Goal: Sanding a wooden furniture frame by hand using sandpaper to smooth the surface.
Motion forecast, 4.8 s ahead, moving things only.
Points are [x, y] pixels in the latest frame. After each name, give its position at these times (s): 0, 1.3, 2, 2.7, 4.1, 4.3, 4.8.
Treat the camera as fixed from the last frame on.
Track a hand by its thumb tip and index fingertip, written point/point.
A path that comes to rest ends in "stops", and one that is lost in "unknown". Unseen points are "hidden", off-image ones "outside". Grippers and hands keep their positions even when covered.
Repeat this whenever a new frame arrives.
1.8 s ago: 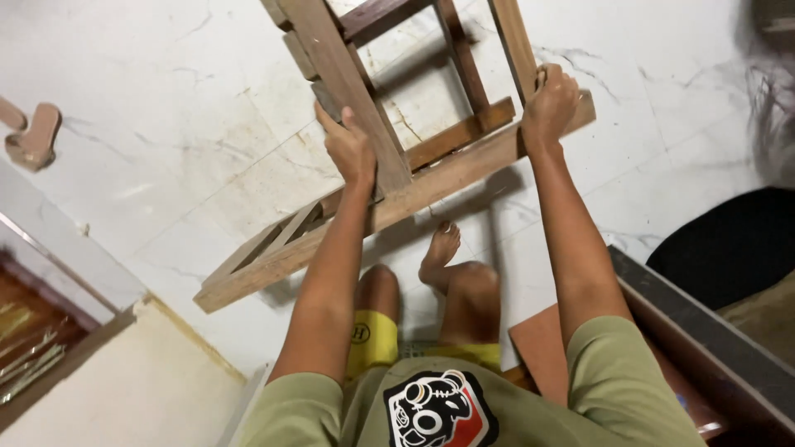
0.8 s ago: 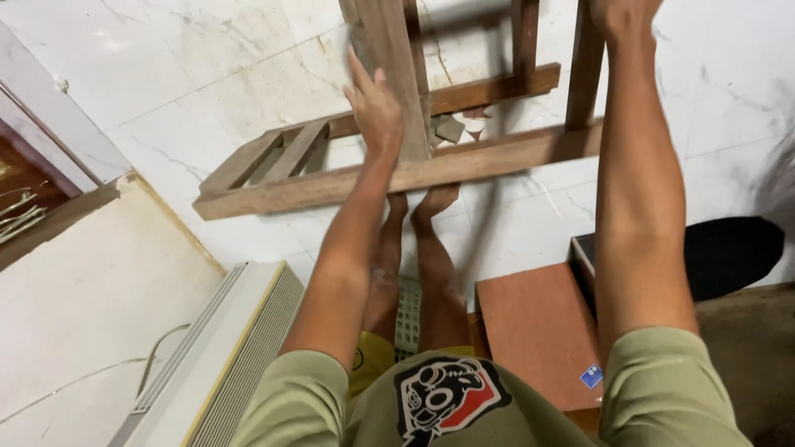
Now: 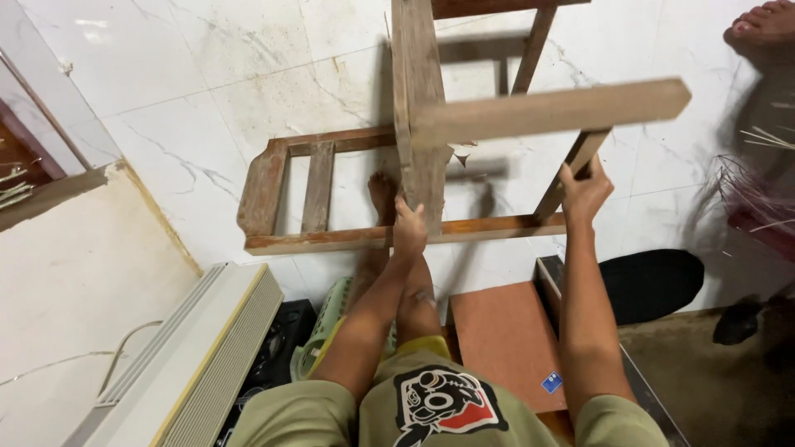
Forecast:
wooden chair: [422, 112] [421, 142] [404, 88] [367, 37] [387, 101] [382, 103] [378, 110]
folded piece of sandpaper: hidden [477, 212] [444, 184] [412, 157] [497, 234] [506, 233] [417, 176]
left hand: [424, 206]/[400, 196] [423, 128]/[394, 123] [418, 108]/[386, 107] [382, 92]/[354, 73] [406, 158]/[376, 140] [402, 157]/[374, 141] [388, 190]/[367, 176]
right hand: [565, 165]/[587, 147] [493, 200]/[493, 206] [425, 166]/[430, 174] [392, 159]/[404, 162] [495, 239]/[494, 228] [503, 236]/[502, 224] [412, 184]/[415, 168]

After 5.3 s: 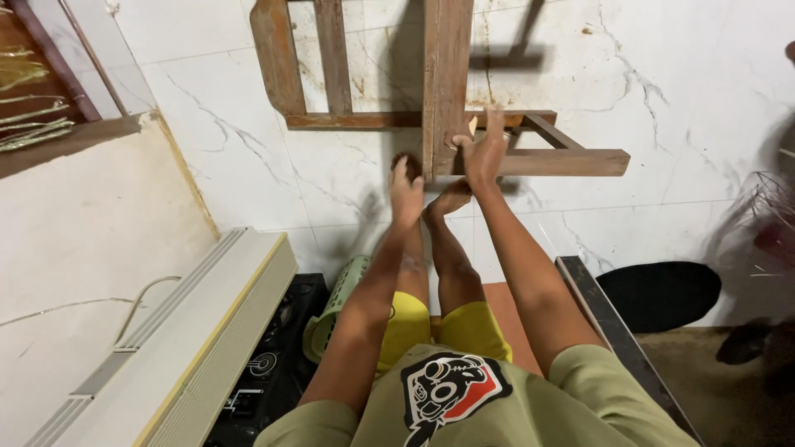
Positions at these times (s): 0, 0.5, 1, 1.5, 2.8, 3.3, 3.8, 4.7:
folded piece of sandpaper: [472, 127] [462, 121] [473, 105] [476, 73] [472, 24] outside hidden hidden
left hand: [418, 176]/[401, 154] [440, 177]/[418, 130] [436, 167]/[417, 131] [434, 163]/[419, 130] [468, 179]/[418, 129] [468, 179]/[419, 130] [474, 178]/[420, 133] [441, 174]/[419, 131]
right hand: [454, 134]/[485, 105] [448, 129]/[471, 103] [468, 110]/[482, 82] [473, 82]/[486, 60] [459, 59]/[463, 29] [475, 31]/outside unknown

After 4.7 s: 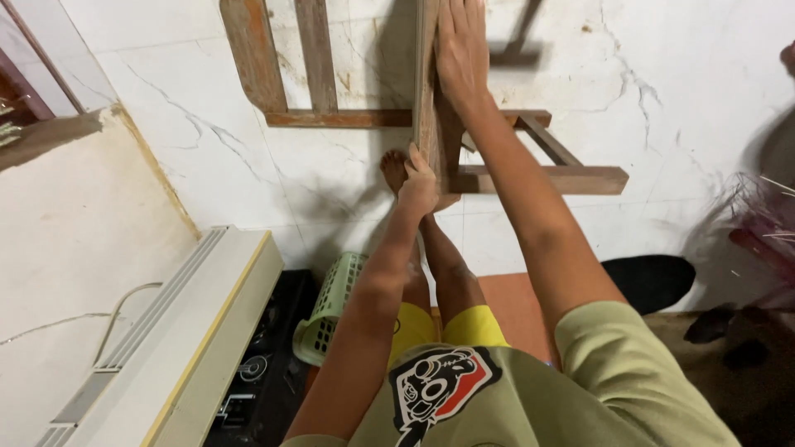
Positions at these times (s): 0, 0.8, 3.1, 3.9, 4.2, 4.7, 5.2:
wooden chair: [435, 75] [431, 77] [420, 72] [426, 66] [422, 66] stops
right hand: [453, 27]/outside [457, 49]/[442, 13] unknown

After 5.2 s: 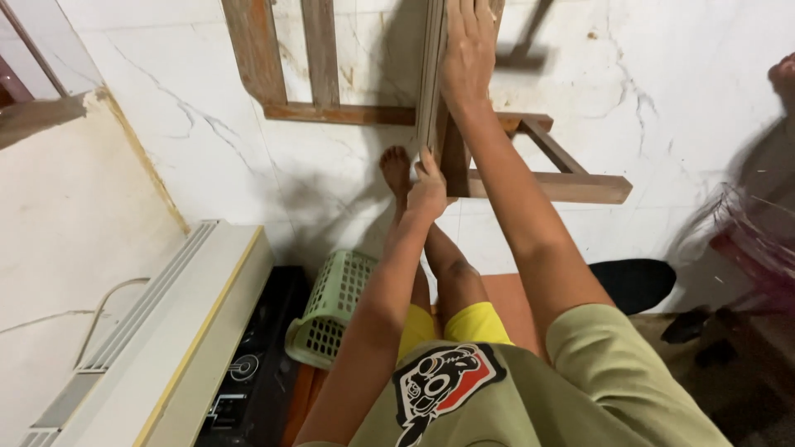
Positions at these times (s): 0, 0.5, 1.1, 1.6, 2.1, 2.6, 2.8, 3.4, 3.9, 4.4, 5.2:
wooden chair: [442, 75] [445, 79] [456, 82] [457, 90] [448, 104] [444, 100] [441, 109] [450, 124] stops
folded piece of sandpaper: [484, 15] [470, 34] [455, 54] [447, 104] [443, 106] [441, 125] [447, 91] [436, 152] [438, 156] [446, 131] [457, 71]
left hand: [434, 200]/[423, 148] [433, 191]/[419, 151] [423, 192]/[430, 177] [416, 195]/[428, 197] [418, 197]/[426, 195] [413, 199]/[420, 203] [413, 201]/[420, 184] [416, 221]/[415, 204] [364, 264]/[362, 255] [397, 255]/[395, 248] [397, 276]/[378, 255]
right hand: [455, 7]/outside [452, 35]/[444, 4] [454, 91]/[443, 59] [450, 119]/[438, 104] [445, 122]/[435, 101] [450, 149]/[433, 129] [450, 125]/[436, 100] [432, 176]/[426, 164] [436, 180]/[429, 167] [447, 161]/[437, 144] [462, 121]/[442, 89]

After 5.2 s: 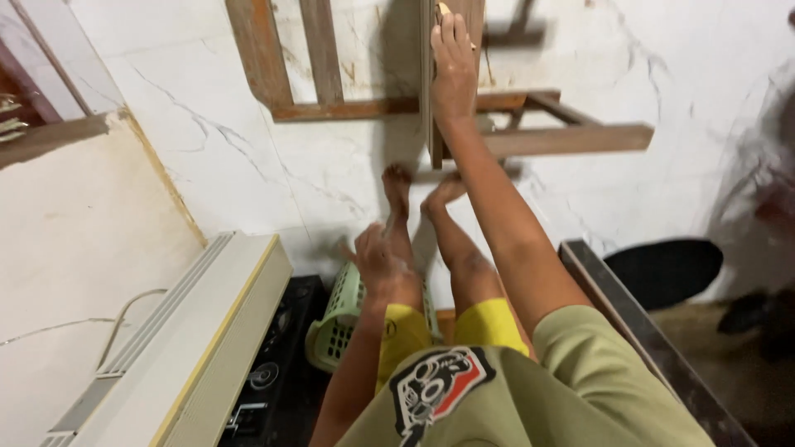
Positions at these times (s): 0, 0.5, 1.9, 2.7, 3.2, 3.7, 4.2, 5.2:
folded piece of sandpaper: [446, 15] [441, 66] hidden [443, 84] [447, 117] [446, 123] [443, 96] [464, 117]
left hand: [407, 247]/[386, 227] [376, 271]/[382, 259] [383, 277]/[387, 264] [386, 272]/[389, 263] [385, 270]/[386, 265] [388, 268]/[389, 265] [389, 265]/[393, 257] [387, 267]/[394, 255]
right hand: [458, 71]/[433, 34] [448, 91]/[431, 74] unknown

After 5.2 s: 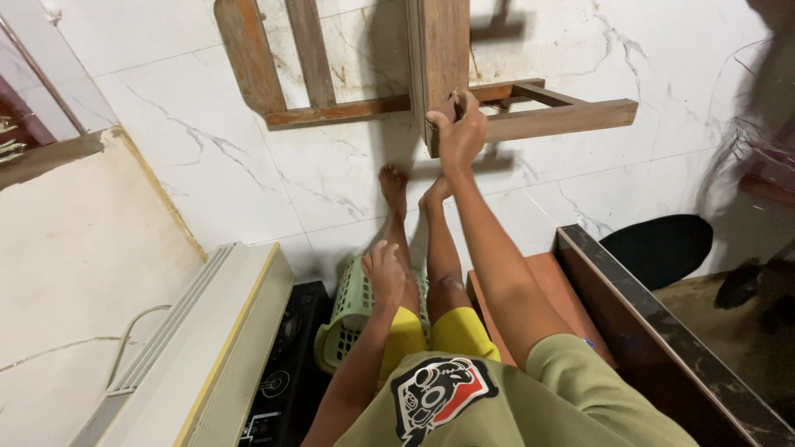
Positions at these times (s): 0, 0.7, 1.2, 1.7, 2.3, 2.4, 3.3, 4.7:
folded piece of sandpaper: [457, 102] [473, 136] [456, 111] [452, 66] [457, 110] [454, 89] [458, 84] [459, 9]
left hand: [391, 257]/[397, 244] [436, 138]/[431, 136] [433, 138]/[432, 143] [430, 139]/[435, 146] [433, 133]/[436, 144] [430, 136]/[435, 144] [435, 116]/[436, 127] [436, 123]/[439, 130]
right hand: [428, 117]/[462, 95] [450, 135]/[469, 132] [446, 117]/[463, 108] [454, 79]/[458, 78] [449, 109]/[460, 123] [450, 94]/[460, 108] [450, 78]/[458, 86] [454, 3]/[464, 22]

